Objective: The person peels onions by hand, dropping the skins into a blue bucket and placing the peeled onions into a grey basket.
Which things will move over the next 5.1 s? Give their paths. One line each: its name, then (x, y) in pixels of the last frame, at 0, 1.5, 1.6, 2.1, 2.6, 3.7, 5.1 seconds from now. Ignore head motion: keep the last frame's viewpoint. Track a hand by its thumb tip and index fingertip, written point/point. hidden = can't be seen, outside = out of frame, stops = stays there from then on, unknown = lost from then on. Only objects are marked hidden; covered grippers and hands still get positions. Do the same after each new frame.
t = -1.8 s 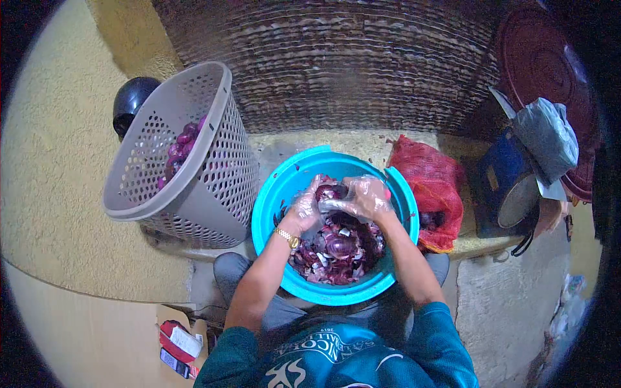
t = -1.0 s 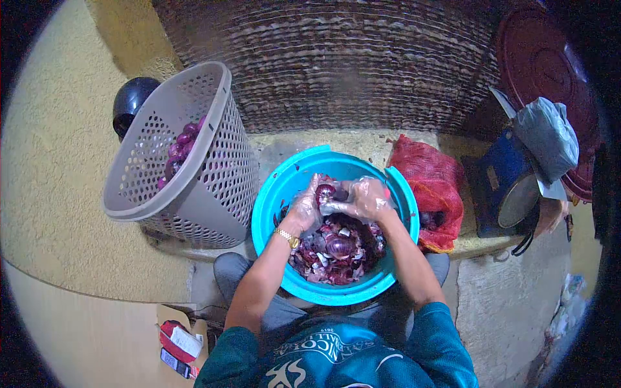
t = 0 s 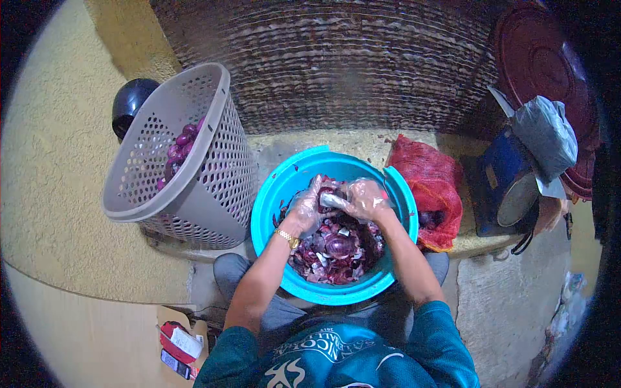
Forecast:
red onion: (327, 197) (322, 189) stops
small knife with pink handle: (353, 195) (349, 189) (350, 188) (351, 183) (349, 185) (347, 188) (348, 183)
left hand: (318, 177)/(334, 182) (309, 175)/(325, 177) (314, 176)/(326, 176) (308, 175)/(319, 173) (310, 174)/(321, 172) (314, 177)/(323, 172) (310, 173)/(325, 178)
right hand: (332, 200)/(345, 195) (334, 206)/(351, 186) (335, 204)/(351, 186) (335, 196)/(354, 186) (332, 196)/(352, 186) (333, 193)/(344, 187) (330, 192)/(352, 187)

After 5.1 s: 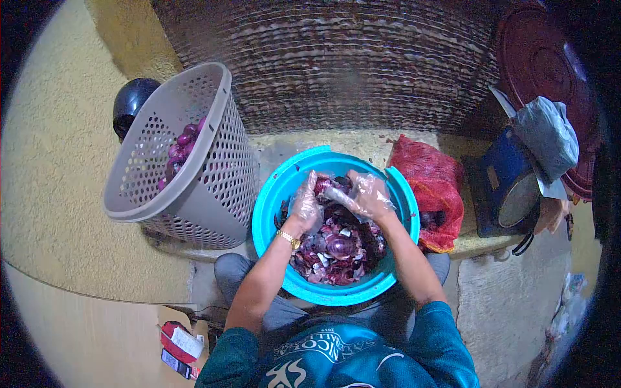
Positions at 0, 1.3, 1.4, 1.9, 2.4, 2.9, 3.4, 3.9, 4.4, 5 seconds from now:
red onion: (323, 187) (320, 191) (320, 191) (313, 187) (318, 185) (329, 190) (324, 187) (309, 177) (142, 101) hidden
small knife with pink handle: (350, 183) (346, 192) (346, 192) (341, 205) (346, 194) (350, 189) (347, 194) (367, 216) (359, 219) hidden
left hand: (311, 173)/(326, 178) (309, 173)/(323, 178) (308, 173)/(323, 177) (295, 169)/(316, 176) (304, 171)/(320, 172) (318, 176)/(332, 175) (313, 175)/(327, 174) (303, 170)/(306, 159) (152, 98)/(142, 85) (342, 211)/(332, 195)
right hand: (332, 193)/(354, 187) (328, 200)/(345, 192) (328, 200)/(344, 193) (327, 212)/(341, 204) (331, 201)/(346, 192) (335, 193)/(352, 188) (334, 199)/(344, 194) (349, 220)/(373, 220) (358, 223)/(366, 218) (352, 232)/(359, 207)

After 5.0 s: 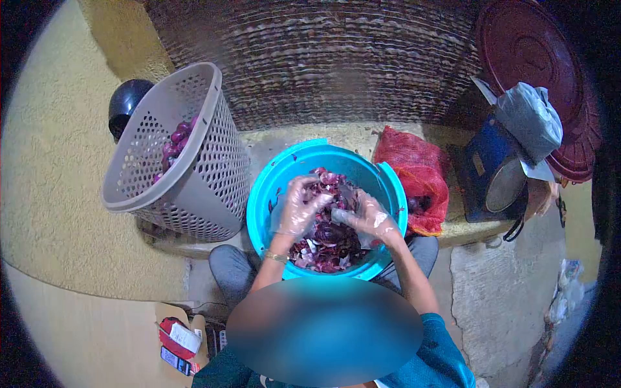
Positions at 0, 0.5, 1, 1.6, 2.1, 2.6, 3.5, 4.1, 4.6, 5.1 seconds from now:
red onion: hidden hidden hidden hidden (435, 211) (347, 177) (297, 182) (304, 167) stops
left hand: (327, 195)/(317, 181) (285, 180)/(297, 179) (292, 185)/(299, 183) (291, 187)/(299, 183) (287, 191)/(298, 181) (289, 185)/(302, 181) (288, 171)/(303, 170) (297, 156)/(307, 156) (286, 158)/(302, 154) (292, 154)/(305, 153)
right hand: (336, 214)/(344, 192) (414, 194)/(423, 190) (405, 208)/(422, 195) (404, 212)/(416, 193) (429, 224)/(438, 201) (333, 179)/(342, 172) (327, 148)/(330, 159) (310, 166)/(326, 152) (311, 160)/(328, 151) (322, 150)/(331, 151)

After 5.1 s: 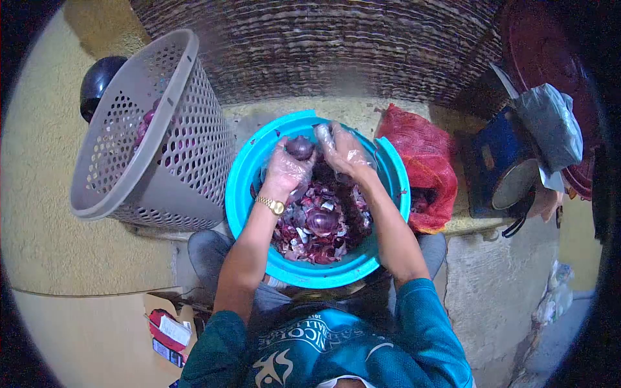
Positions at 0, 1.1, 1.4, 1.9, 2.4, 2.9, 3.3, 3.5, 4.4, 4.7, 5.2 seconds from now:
small knife with pink handle: (328, 132) (325, 144) (325, 148) (325, 151) (322, 152) (322, 151) (323, 149) (323, 152) hidden hidden hidden
left hand: (282, 134)/(299, 133) (285, 134)/(306, 136) (288, 134)/(308, 139) (291, 133)/(310, 140) (288, 136)/(303, 141) (293, 139)/(308, 140) (290, 137)/(303, 139) (282, 139)/(299, 142) (272, 132)/(294, 133) (276, 132)/(300, 135) (286, 130)/(302, 134)
right hand: (319, 131)/(330, 133) (307, 165)/(322, 142) (306, 166)/(321, 146) (305, 165)/(312, 145) (299, 165)/(318, 154) (301, 163)/(313, 147) (304, 149)/(312, 151) (298, 157)/(314, 156) (300, 145)/(310, 157) (299, 147)/(305, 151) (308, 136)/(314, 154)

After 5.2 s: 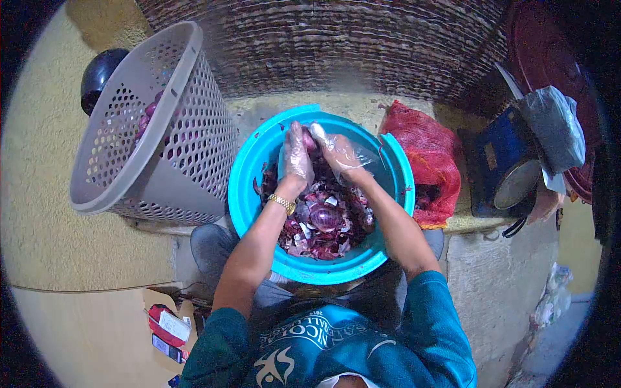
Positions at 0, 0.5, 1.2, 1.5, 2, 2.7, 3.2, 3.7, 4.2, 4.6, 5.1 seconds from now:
red onion: (308, 141) (290, 140) (302, 141) (306, 143) (307, 137) (308, 132) (306, 131) (307, 130) (310, 126) stops
small knife with pink handle: hidden hidden (334, 135) (333, 138) (333, 136) (335, 133) (337, 132) (337, 131) (342, 125) stops
left hand: (292, 123)/(307, 128) (266, 124)/(286, 127) (278, 125)/(305, 128) (285, 124)/(309, 131) (292, 122)/(307, 122) (298, 124)/(305, 118) (308, 129)/(301, 114) (303, 129)/(302, 117) (305, 127)/(312, 121) (306, 128)/(309, 115) (309, 128)/(309, 115)
right hand: (313, 130)/(319, 148) (332, 117)/(332, 141) (312, 151)/(329, 138) (312, 156)/(335, 142) (311, 156)/(338, 141) (312, 152)/(341, 140) (315, 147)/(336, 134) (319, 143)/(343, 138) (318, 139)/(346, 132) stops

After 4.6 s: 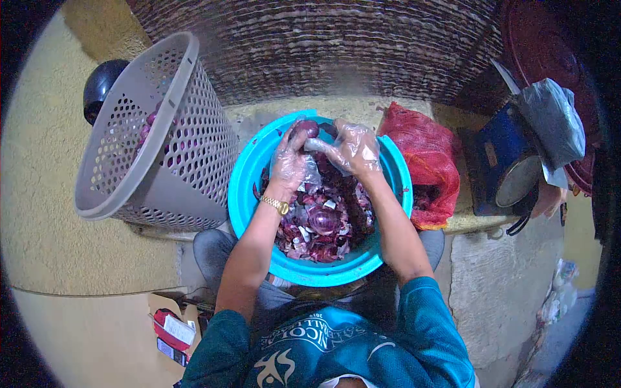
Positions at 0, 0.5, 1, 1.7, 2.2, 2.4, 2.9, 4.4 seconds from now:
small knife with pink handle: (334, 130) (333, 130) (330, 133) (331, 131) (334, 127) (332, 130) (331, 128) (325, 145)
left hand: (301, 133)/(304, 121) (304, 133)/(304, 121) (292, 132)/(304, 125) (300, 133)/(297, 119) (306, 134)/(295, 114) (312, 137)/(298, 115) (309, 134)/(298, 117) (281, 128)/(304, 121)
right hand: (312, 145)/(340, 136) (313, 145)/(340, 134) (308, 143)/(334, 139) (308, 146)/(333, 134) (312, 148)/(337, 132) (313, 148)/(336, 134) (313, 147)/(334, 132) (309, 156)/(323, 150)

